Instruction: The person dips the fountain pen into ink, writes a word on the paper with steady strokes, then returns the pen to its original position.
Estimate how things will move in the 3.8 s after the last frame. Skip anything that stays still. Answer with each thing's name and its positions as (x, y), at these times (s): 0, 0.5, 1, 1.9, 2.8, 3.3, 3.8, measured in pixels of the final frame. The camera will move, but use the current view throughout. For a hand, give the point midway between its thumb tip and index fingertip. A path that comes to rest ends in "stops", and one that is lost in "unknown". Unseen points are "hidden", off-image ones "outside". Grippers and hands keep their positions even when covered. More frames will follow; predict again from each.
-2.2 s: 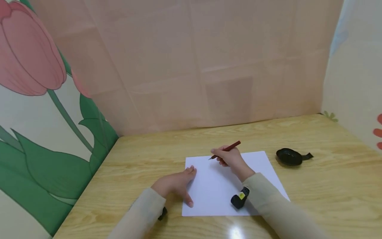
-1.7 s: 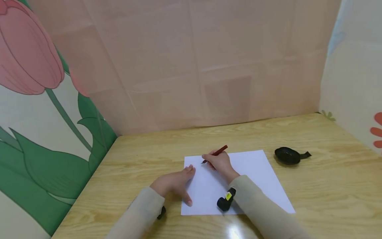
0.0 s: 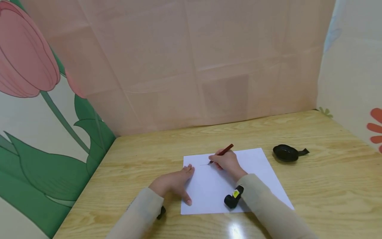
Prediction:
dark red fountain pen: (221, 153) (226, 153) (230, 152) (240, 151) (249, 151) (252, 150) (259, 150)
right hand: (219, 159) (224, 158) (227, 158) (236, 157) (245, 156) (248, 156) (253, 156)

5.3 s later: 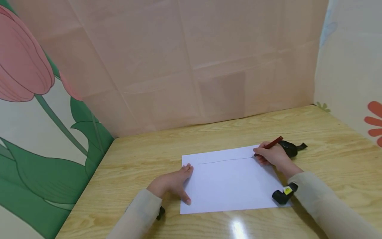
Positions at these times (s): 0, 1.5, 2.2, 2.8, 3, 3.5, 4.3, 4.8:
dark red fountain pen: (269, 146) (236, 143) (231, 146) (230, 149) (231, 150) (231, 150) (231, 155) (230, 159)
right hand: (262, 151) (234, 148) (231, 151) (232, 154) (234, 154) (234, 154) (232, 159) (232, 162)

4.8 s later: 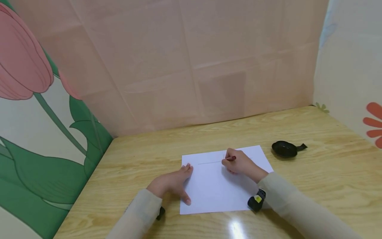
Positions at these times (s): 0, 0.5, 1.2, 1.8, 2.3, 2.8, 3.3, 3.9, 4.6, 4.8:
dark red fountain pen: (230, 159) (230, 162) (228, 169) (226, 173) (223, 176) (220, 179) (217, 183) (213, 190) (206, 195) (205, 196)
right hand: (232, 162) (233, 165) (232, 170) (229, 174) (227, 177) (224, 181) (220, 184) (215, 190) (208, 196) (207, 196)

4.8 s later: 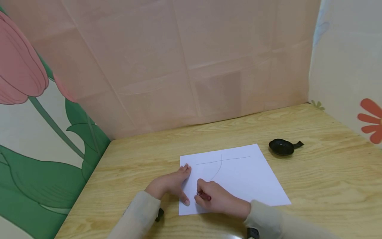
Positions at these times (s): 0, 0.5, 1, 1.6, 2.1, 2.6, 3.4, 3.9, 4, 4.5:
dark red fountain pen: (204, 196) (224, 160) (239, 155) (238, 156) (236, 157) (238, 157) (245, 160) (249, 162) (250, 162) (255, 163)
right hand: (205, 196) (219, 161) (234, 157) (234, 159) (233, 160) (234, 160) (240, 163) (244, 165) (244, 165) (248, 167)

